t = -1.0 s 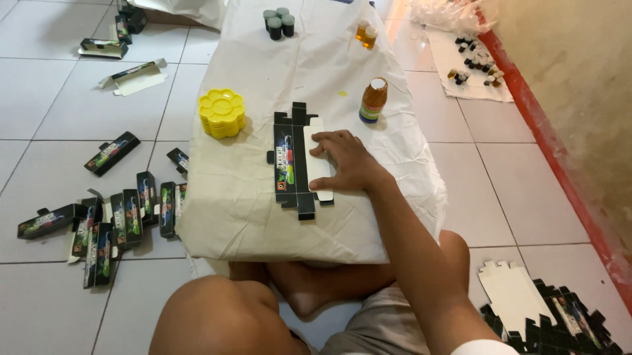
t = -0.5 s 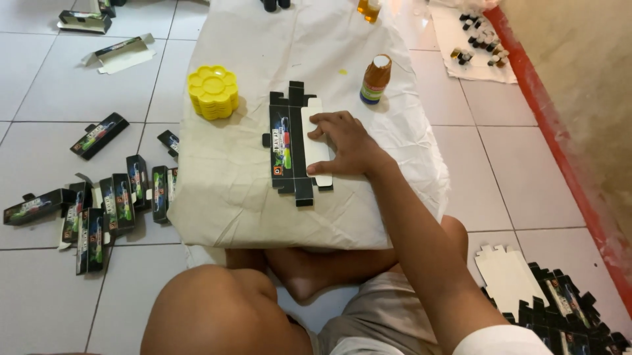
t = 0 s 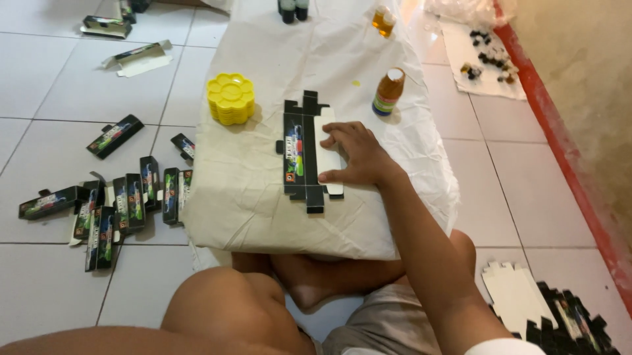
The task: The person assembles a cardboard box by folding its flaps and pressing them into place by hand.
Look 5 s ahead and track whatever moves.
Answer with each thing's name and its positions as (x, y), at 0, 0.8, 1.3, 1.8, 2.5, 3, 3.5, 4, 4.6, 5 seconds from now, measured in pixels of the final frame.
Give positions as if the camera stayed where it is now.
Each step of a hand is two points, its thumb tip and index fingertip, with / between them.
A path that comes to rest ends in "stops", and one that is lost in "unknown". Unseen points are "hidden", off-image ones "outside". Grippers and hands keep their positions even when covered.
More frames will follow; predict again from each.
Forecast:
left hand: outside (314, 160)/(310, 137) (313, 159)/(310, 135) (313, 162)/(311, 138) (317, 169)/(311, 137) (315, 172)/(312, 139) (313, 171)/(311, 137) (314, 170)/(313, 147) (314, 169)/(312, 158) (319, 177)/(315, 155)
right hand: (316, 182)/(324, 147) (318, 178)/(326, 144) (320, 183)/(327, 143) (319, 183)/(327, 145) (320, 186)/(328, 145) (321, 166)/(328, 146) (317, 178)/(327, 146) (320, 173)/(329, 146) (327, 159)/(330, 149) (336, 157)/(325, 143)

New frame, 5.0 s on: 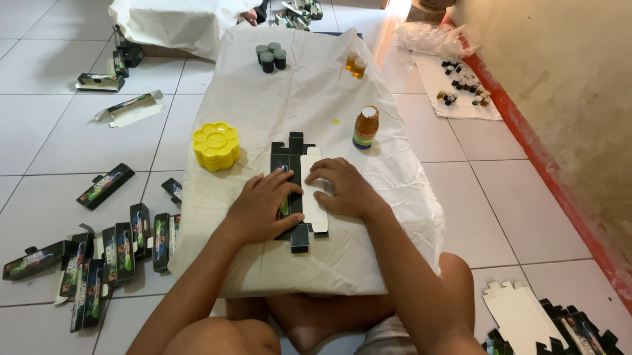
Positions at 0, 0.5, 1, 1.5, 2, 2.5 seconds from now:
left hand: (303, 216)/(298, 194) (308, 214)/(290, 184) (313, 212)/(292, 185) (313, 219)/(292, 183) stops
right hand: (318, 195)/(308, 182) (322, 194)/(297, 184) (320, 197)/(311, 189) (307, 212)/(310, 184) (303, 212)/(308, 178) (304, 208)/(311, 180)

